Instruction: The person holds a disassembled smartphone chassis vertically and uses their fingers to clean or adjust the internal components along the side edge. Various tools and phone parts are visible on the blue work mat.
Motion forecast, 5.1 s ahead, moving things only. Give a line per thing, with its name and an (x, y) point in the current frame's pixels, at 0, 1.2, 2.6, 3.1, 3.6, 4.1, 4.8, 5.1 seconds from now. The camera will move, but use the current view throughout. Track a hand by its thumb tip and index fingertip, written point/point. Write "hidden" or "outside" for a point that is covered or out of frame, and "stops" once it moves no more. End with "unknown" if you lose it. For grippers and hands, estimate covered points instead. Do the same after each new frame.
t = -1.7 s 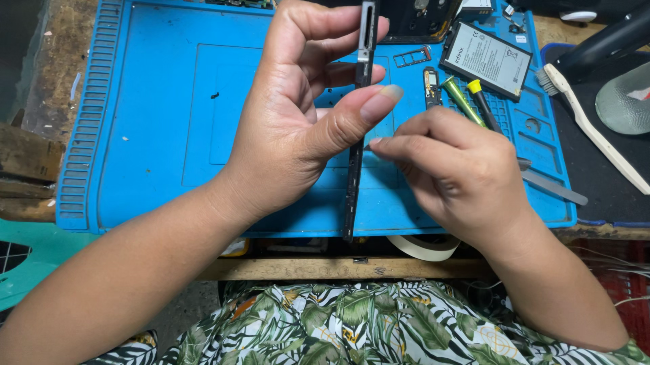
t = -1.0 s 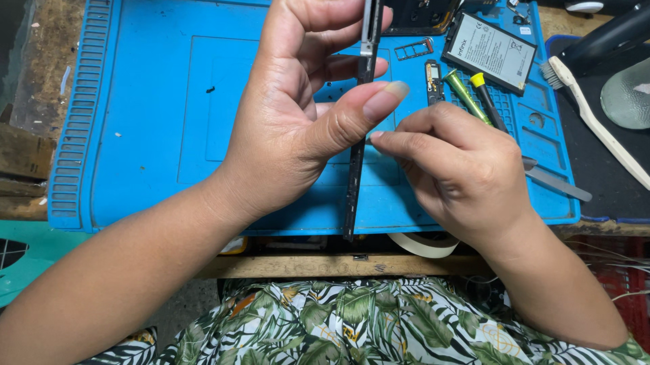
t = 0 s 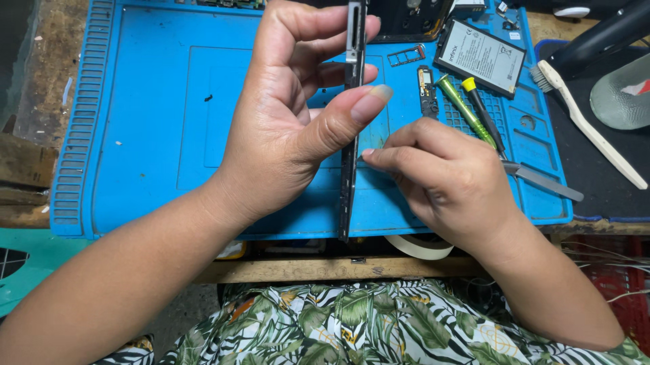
right hand: (397, 167)/(369, 156) (392, 162)/(371, 150) (383, 166)/(372, 152) (380, 162)/(371, 148) (379, 162)/(371, 147) (385, 154)/(372, 141) (387, 161)/(371, 148) (388, 170)/(370, 156)

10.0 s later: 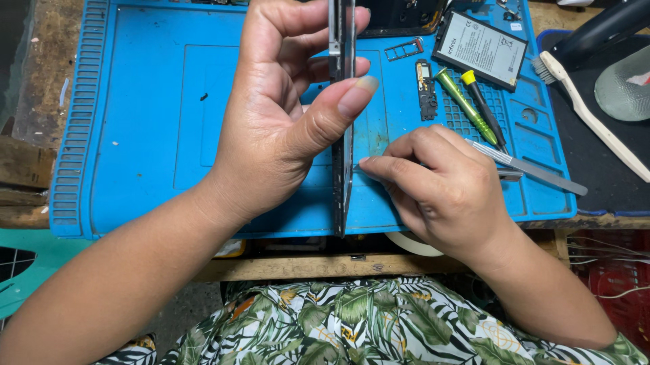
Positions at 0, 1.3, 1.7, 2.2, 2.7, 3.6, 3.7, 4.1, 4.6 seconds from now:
left hand: (362, 99)/(322, 30) (361, 104)/(323, 32) (359, 102)/(321, 31) (358, 110)/(320, 34) stops
right hand: (383, 179)/(367, 165) (388, 180)/(367, 165) (385, 183)/(362, 170) (380, 179)/(363, 165) (381, 171)/(371, 156) (386, 159)/(375, 142) (386, 164)/(376, 151) (383, 165)/(364, 147) (364, 165)/(366, 154)

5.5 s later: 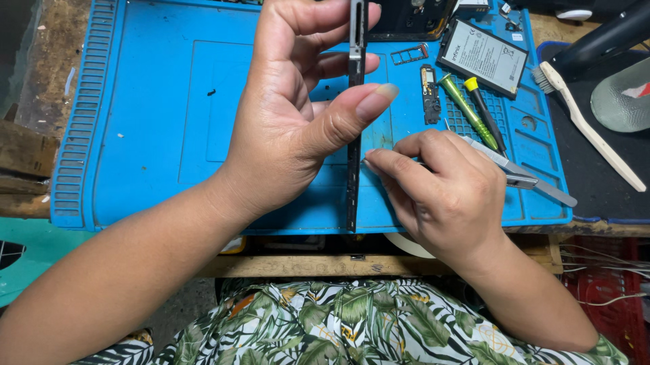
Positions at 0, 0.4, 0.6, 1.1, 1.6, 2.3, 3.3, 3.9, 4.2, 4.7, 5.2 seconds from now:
left hand: (376, 108)/(332, 27) (378, 108)/(334, 26) (378, 109)/(334, 27) (376, 106)/(332, 30) (377, 104)/(334, 32) (373, 110)/(335, 32) (379, 115)/(339, 29) (365, 79)/(323, 26) (364, 80)/(322, 25) (365, 90)/(327, 26) (374, 104)/(329, 31)
right hand: (379, 168)/(375, 156) (374, 173)/(373, 164) (374, 177)/(372, 166) (383, 172)/(375, 159) (385, 173)/(372, 158) (386, 173)/(372, 159) (387, 173)/(376, 159) (398, 177)/(376, 160) (396, 178)/(373, 160) (391, 189)/(371, 167) (402, 180)/(377, 164)

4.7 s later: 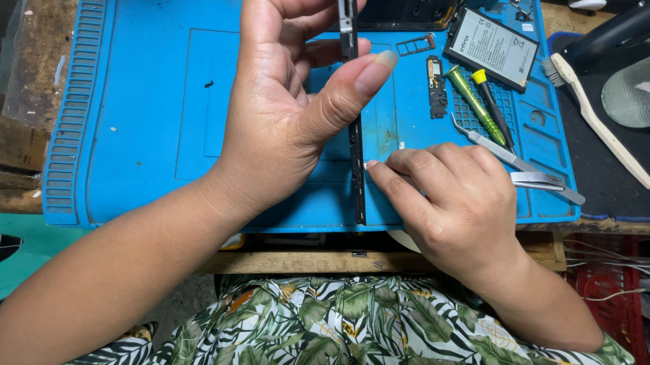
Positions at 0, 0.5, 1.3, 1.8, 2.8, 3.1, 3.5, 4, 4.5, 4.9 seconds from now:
slim silver craft knife: (460, 174) (460, 171) (458, 170) (457, 171) (459, 150) (460, 159) stops
left hand: (370, 82)/(329, 12) (378, 97)/(331, 18) (380, 96)/(331, 19) (381, 101)/(330, 18) (382, 96)/(330, 14) (381, 101)/(331, 15) (382, 103)/(333, 16) stops
right hand: (394, 185)/(373, 163) (406, 176)/(380, 160) (402, 180)/(374, 162) (399, 181)/(376, 168) (413, 164)/(386, 146) (382, 155)/(390, 143) (375, 162)/(384, 155) (375, 162)/(383, 155) (375, 162)/(381, 153) (378, 157)/(388, 146)

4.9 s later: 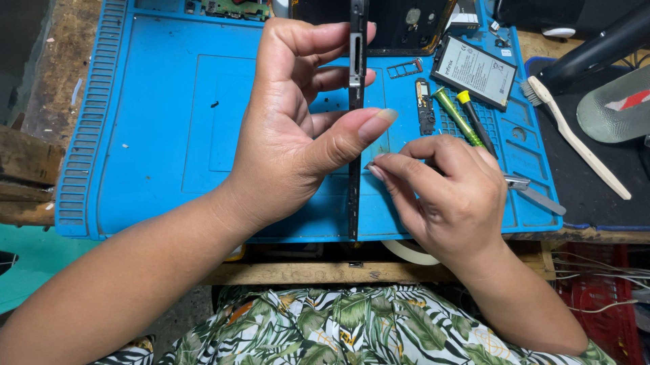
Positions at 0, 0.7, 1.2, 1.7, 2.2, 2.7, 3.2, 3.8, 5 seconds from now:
right hand: (374, 172)/(383, 161) (371, 175)/(379, 167) (372, 177)/(380, 170) (373, 172)/(381, 167) (373, 178)/(381, 170) (368, 176)/(375, 172) (369, 178)/(374, 174) (369, 177)/(376, 173) (379, 175)/(376, 166)

